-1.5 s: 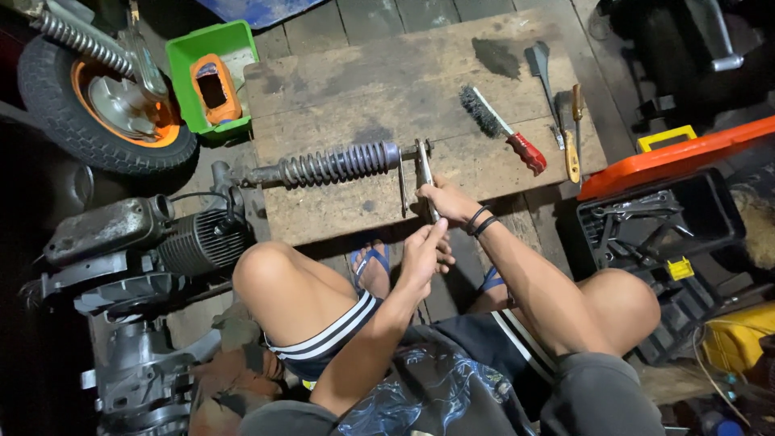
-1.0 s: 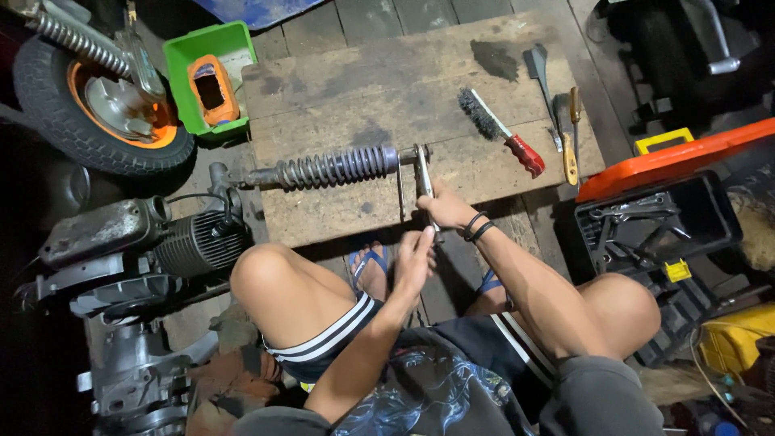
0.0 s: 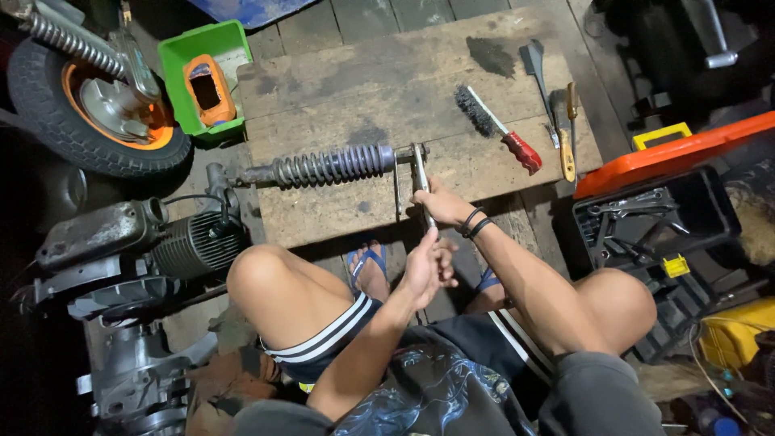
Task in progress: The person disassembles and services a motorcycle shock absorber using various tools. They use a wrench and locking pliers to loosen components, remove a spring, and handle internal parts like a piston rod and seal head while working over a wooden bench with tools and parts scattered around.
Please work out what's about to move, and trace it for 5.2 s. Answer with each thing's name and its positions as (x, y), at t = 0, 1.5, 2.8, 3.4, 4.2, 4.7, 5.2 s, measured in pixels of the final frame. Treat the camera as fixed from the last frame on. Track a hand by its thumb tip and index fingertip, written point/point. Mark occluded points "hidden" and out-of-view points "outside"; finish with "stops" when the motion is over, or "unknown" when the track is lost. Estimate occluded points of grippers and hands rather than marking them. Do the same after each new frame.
left hand: (435, 228)/(456, 249) (443, 235)/(427, 237) (423, 240)/(438, 255) (424, 242)/(441, 252) (439, 251)/(415, 248) (393, 187)/(381, 162) (371, 177)/(374, 152)
right hand: (409, 199)/(417, 191) (402, 213)/(414, 210) (402, 214)/(413, 185) (404, 214)/(412, 191) (403, 219)/(414, 183) stops

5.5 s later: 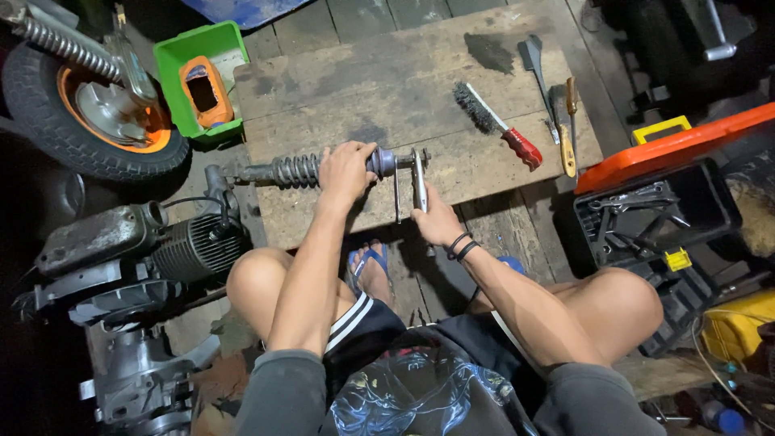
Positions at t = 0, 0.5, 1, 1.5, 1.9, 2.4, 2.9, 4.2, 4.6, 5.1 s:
coil-spring shock absorber: (325, 170) (327, 169) (327, 169) (327, 169) (327, 169) (327, 169) (327, 169) (316, 102) (366, 95) (332, 102)
silver locking pliers: (421, 194) (421, 193) (421, 193) (421, 191) (422, 192) (422, 193) (422, 191) (402, 128) (406, 130) (288, 108)
left hand: (372, 176)/(375, 147) (409, 195)/(396, 178) (439, 248)/(435, 256) (437, 250)/(443, 251) (442, 248)/(437, 249) (441, 248)/(434, 250) (424, 240)/(414, 231) (347, 126)/(312, 70) (389, 121)/(367, 69) (331, 119)/(265, 51)
right hand: (409, 215)/(418, 183) (407, 215)/(416, 181) (404, 211)/(417, 184) (410, 201)/(422, 184) (406, 203)/(422, 184) (406, 216)/(419, 208) (414, 211)/(424, 214) (403, 187)/(413, 126) (401, 187)/(413, 103) (295, 202)/(305, 108)

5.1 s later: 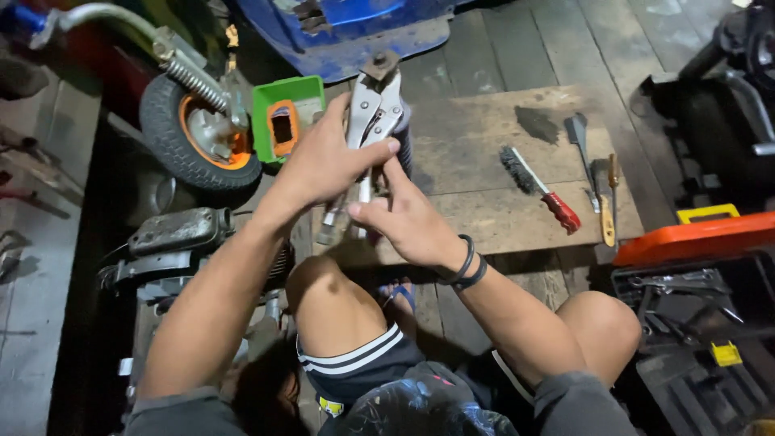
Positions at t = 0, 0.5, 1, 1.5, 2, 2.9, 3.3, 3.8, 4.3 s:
coil-spring shock absorber: (401, 139) (405, 137) (404, 147) (393, 157) (397, 152) (396, 155) (401, 144) (403, 135) (408, 159)
silver locking pliers: (366, 139) (363, 136) (358, 113) (342, 128) (344, 128) (338, 144) (346, 152) (359, 151) (366, 141)
small steel open-end wrench: hidden (375, 184) (368, 186) (361, 189) (354, 191) (364, 197) (375, 196) (386, 192) hidden
left hand: (400, 151)/(356, 96) (384, 159)/(355, 97) (356, 136)/(337, 79) (335, 160)/(316, 124) (325, 150)/(319, 126) (323, 173)/(316, 152) (359, 180)/(342, 142) (389, 165)/(355, 147) (377, 135)/(365, 132)
right hand: (357, 213)/(378, 142) (378, 161)/(365, 144) (378, 122)/(349, 115) (376, 123)/(344, 152) (384, 123)/(362, 160) (386, 138)/(359, 176) (392, 133)/(377, 170) (384, 142)/(382, 167) (380, 161)/(409, 108)

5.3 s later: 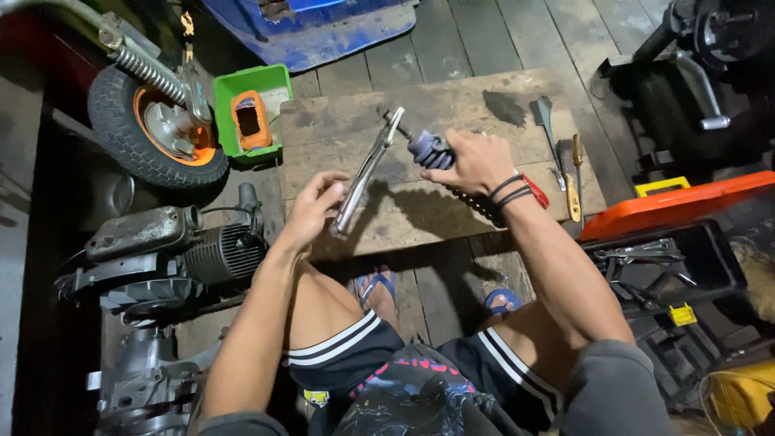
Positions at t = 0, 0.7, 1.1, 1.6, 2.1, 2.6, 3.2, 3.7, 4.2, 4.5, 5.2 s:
coil-spring shock absorber: (454, 170) (446, 189) (447, 198) (447, 196) (446, 194) (448, 193) (448, 193) (453, 190) (451, 192) (446, 187) (422, 171)
silver locking pliers: (363, 173) (363, 184) (358, 195) (362, 194) (362, 195) (365, 203) (364, 205) (365, 204) (367, 204) (360, 208) (348, 217)
small steel open-end wrench: hidden hidden hidden (359, 239) hidden hidden (396, 224) (431, 202) (453, 195) (449, 188) (429, 170)
left hand: (341, 185)/(346, 174) (358, 185)/(351, 202) (359, 189)/(352, 206) (360, 192)/(353, 209) (362, 195)/(350, 212) (368, 204)/(361, 222) (370, 217)/(358, 229) (375, 210)/(359, 206) (368, 221)/(360, 215) (366, 224)/(358, 217) (362, 229)/(353, 225)
right hand: (429, 177)/(456, 154) (401, 192)/(424, 174) (362, 218)/(373, 221) (348, 242)/(350, 236) (350, 241)/(353, 232) (351, 245)/(360, 236) (389, 229)/(397, 220) (429, 208)/(429, 192) (457, 208)/(457, 175) (459, 193)/(451, 174) (435, 171)/(422, 153)

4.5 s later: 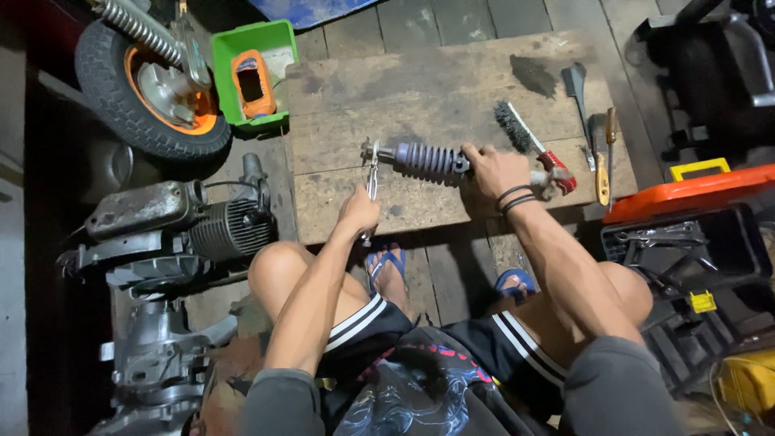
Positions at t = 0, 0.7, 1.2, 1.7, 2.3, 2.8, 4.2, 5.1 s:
coil-spring shock absorber: (464, 165) (439, 148) (439, 150) (467, 136) (540, 121) (536, 107) (473, 106) (480, 100)
silver locking pliers: (372, 187) (358, 196) (364, 201) (377, 171) (458, 129) (452, 134) (365, 134) (398, 136)
small steel open-end wrench: (467, 166) (446, 147) (454, 143) (468, 142) (543, 114) (508, 113) (505, 111) (438, 99)
left hand: (378, 203)/(369, 195) (374, 209)/(364, 204) (381, 217)/(370, 210) (386, 200)/(375, 178) (461, 173)/(445, 136) (459, 179)/(440, 142) (378, 162)/(370, 146) (412, 170)/(395, 148)
right hand: (478, 172)/(469, 151) (453, 148)/(440, 127) (467, 153)/(470, 142) (469, 154)/(463, 133) (552, 126)/(556, 122) (521, 129)/(524, 125) (506, 122)/(507, 104) (451, 109)/(452, 107)

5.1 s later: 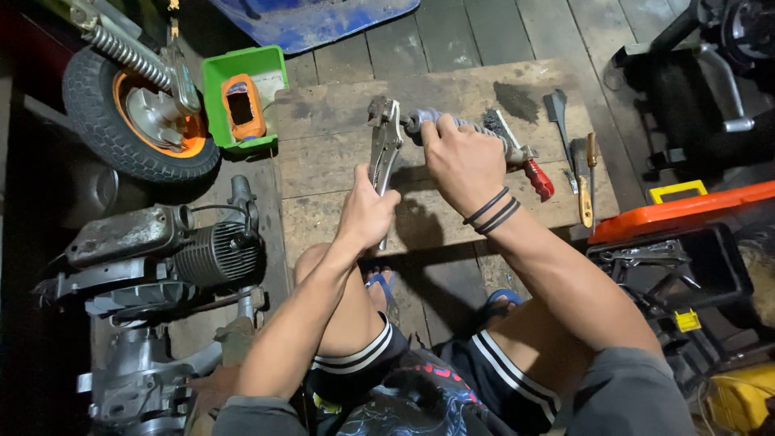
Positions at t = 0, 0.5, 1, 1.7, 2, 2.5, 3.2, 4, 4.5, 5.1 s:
coil-spring shock absorber: (463, 130) (436, 128) (466, 131) (466, 130) (458, 134) (479, 146) (521, 118) (561, 133) (536, 120) (506, 105)
silver locking pliers: (383, 163) (385, 164) (389, 162) (395, 163) (397, 166) (370, 146) (406, 133) hidden hidden (506, 43)
small steel open-end wrench: (421, 128) (424, 122) (419, 123) (425, 125) (428, 131) (401, 114) hidden hidden hidden (539, 66)
left hand: (397, 197)/(380, 174) (400, 201)/(383, 176) (400, 202)/(385, 179) (406, 207)/(390, 184) (406, 208)/(390, 182) (376, 182)/(365, 154) (464, 80)/(470, 87) (512, 108)/(515, 98) unknown
right hand: (434, 138)/(435, 136) (442, 125)/(447, 127) (431, 140)/(434, 140) (438, 141)/(442, 143) (446, 133)/(449, 136) (415, 117)/(423, 121) unknown

